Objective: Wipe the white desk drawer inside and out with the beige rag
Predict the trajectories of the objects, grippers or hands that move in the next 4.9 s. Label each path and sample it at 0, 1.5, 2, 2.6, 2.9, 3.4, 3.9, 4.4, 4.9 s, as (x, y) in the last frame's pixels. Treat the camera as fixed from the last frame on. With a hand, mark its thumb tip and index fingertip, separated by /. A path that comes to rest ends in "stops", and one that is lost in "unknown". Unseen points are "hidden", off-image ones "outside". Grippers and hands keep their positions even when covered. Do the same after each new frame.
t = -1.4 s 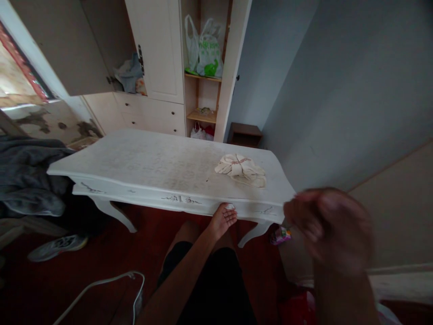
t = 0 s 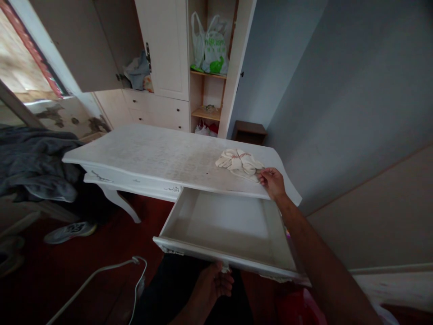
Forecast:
beige rag: (239, 162) (225, 187) (243, 216) (241, 225) (225, 218) (201, 218) (183, 249) (238, 262) (246, 221)
white desk drawer: (227, 231) (226, 245) (225, 241) (225, 241) (228, 238) (234, 240) (232, 238) (230, 235) (220, 237)
left hand: (221, 260)/(229, 271) (225, 279)/(229, 290) (221, 279)/(229, 287) (220, 277)/(226, 284) (221, 275)/(229, 283) (221, 277)/(234, 282) (220, 279)/(230, 286) (218, 279)/(230, 293) (218, 278)/(229, 292)
right hand: (261, 172)/(264, 172) (230, 197)/(233, 177) (247, 224)/(255, 208) (238, 217)/(243, 200) (220, 205)/(226, 195) (193, 208)/(194, 191) (190, 253)/(178, 243) (251, 267)/(231, 252) (256, 229)/(245, 212)

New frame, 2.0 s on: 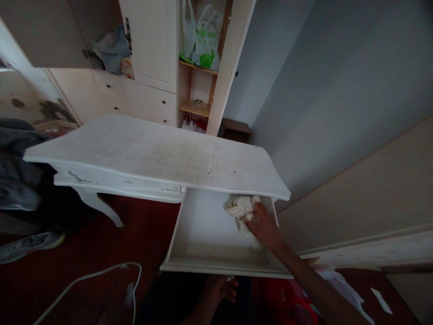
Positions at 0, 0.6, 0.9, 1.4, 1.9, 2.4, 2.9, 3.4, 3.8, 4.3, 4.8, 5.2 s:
beige rag: (242, 212) (240, 221) (225, 216) (203, 218) (189, 250) (241, 255) (244, 217) (244, 211) (232, 217) (229, 214) stops
left hand: (228, 273)/(232, 278) (227, 271)/(230, 276) (226, 269)/(232, 275) (227, 271)/(236, 273) (227, 273)/(234, 278) (226, 273)/(235, 284) (225, 273)/(233, 283) (231, 282)/(236, 297) (258, 260)/(247, 237) (259, 243)/(246, 229) (263, 246)/(248, 232) (263, 245)/(248, 233)
right hand: (247, 220)/(252, 205) (237, 214)/(240, 197) (219, 203)/(224, 193) (193, 208)/(193, 191) (196, 253)/(181, 244) (252, 258)/(233, 246) (253, 223)/(243, 208) (247, 207)/(246, 194) (237, 224)/(238, 206) (237, 220)/(237, 207) (235, 224)/(236, 207) (234, 224)/(237, 206)

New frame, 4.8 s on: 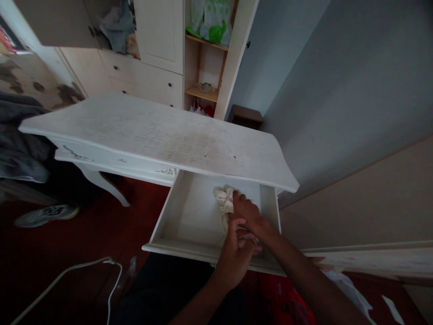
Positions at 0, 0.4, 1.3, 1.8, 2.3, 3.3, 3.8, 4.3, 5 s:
beige rag: (226, 202) (226, 203) (240, 212) (201, 203) (189, 233) (178, 199) (162, 233) (232, 256) (259, 208)
white desk drawer: (216, 220) (216, 220) (221, 223) (224, 224) (225, 222) (227, 227) (219, 221) (212, 216) (212, 216)
left hand: (257, 238)/(243, 222) (256, 237)/(243, 223) (218, 262)/(220, 265) (220, 261)/(224, 262) (220, 263)/(223, 263) (219, 263)/(225, 269) unknown
right hand: (231, 212)/(235, 195) (231, 213)/(235, 194) (243, 193)/(254, 191) (195, 185)/(205, 178) (187, 227)/(178, 203) (186, 194)/(182, 172) (147, 267)/(135, 246) (248, 288)/(223, 256) (270, 205)/(265, 187)

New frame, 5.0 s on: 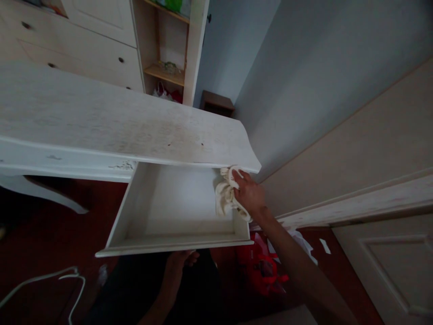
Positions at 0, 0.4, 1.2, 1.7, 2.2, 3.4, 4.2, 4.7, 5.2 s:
beige rag: (228, 192) (221, 196) (215, 191) (161, 191) (153, 209) (208, 224) (184, 197) (151, 224) (182, 253)
white desk drawer: (183, 208) (184, 208) (187, 207) (195, 210) stops
left hand: (192, 248)/(194, 253) (192, 249)/(195, 253) (192, 247)/(199, 254) (192, 246)/(201, 252) (189, 250)/(201, 249) (190, 249)/(197, 256) (189, 250)/(198, 256) (186, 253)/(196, 256) (192, 248)/(197, 243)
right hand: (237, 188)/(232, 172) (211, 190)/(226, 175) (216, 173)/(224, 176) (157, 180)/(160, 167) (146, 219)/(138, 216) (225, 218)/(204, 209) (199, 199)/(186, 188) (163, 220)/(147, 211) (197, 260)/(179, 254)

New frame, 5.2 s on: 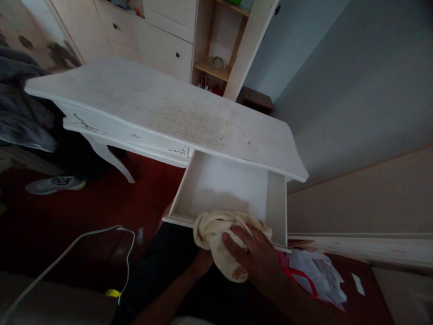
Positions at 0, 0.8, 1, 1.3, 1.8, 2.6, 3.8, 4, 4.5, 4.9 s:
beige rag: (226, 237) (304, 143) (268, 142) (267, 140) (270, 142) (270, 142) (271, 142) (272, 142) (273, 143) (272, 159)
white desk drawer: (231, 200) (228, 201) (228, 201) (228, 202) (229, 202) (235, 200) (239, 170) (239, 170) (235, 169) (235, 169)
left hand: (228, 235)/(229, 232) (226, 236)/(228, 239) (225, 235)/(227, 240) (224, 236)/(227, 239) (227, 236)/(229, 239) (228, 227)/(239, 232) (233, 167)/(238, 169) (232, 166)/(239, 170) (213, 178)/(220, 181) (197, 195)/(201, 195)
right hand: (238, 247)/(225, 236) (315, 146)/(324, 128) (269, 150)/(272, 135) (267, 151)/(274, 136) (271, 153)/(276, 136) (271, 153)/(277, 136) (272, 152)/(278, 137) (272, 152)/(279, 138) (275, 152)/(282, 140) (278, 167)/(284, 157)

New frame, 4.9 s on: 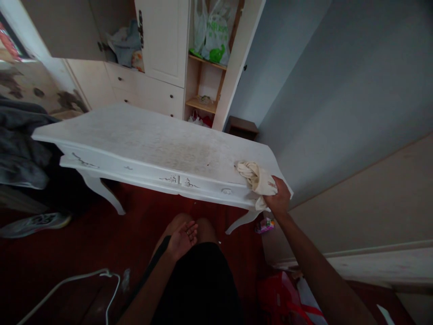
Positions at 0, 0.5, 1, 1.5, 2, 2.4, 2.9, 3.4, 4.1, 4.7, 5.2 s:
beige rag: (257, 181) (255, 197) (254, 206) (218, 200) (187, 194) (219, 202) (263, 211) (227, 200) (194, 199) (249, 212) (270, 165)
right hand: (263, 188)/(267, 177) (258, 211)/(255, 205) (263, 205)/(268, 200) (214, 199)/(212, 188) (165, 194)/(163, 194) (205, 207)/(201, 205) (258, 215)/(254, 209) (231, 196)/(234, 191) (179, 195)/(171, 195) (241, 214)/(235, 205) (294, 166)/(302, 161)

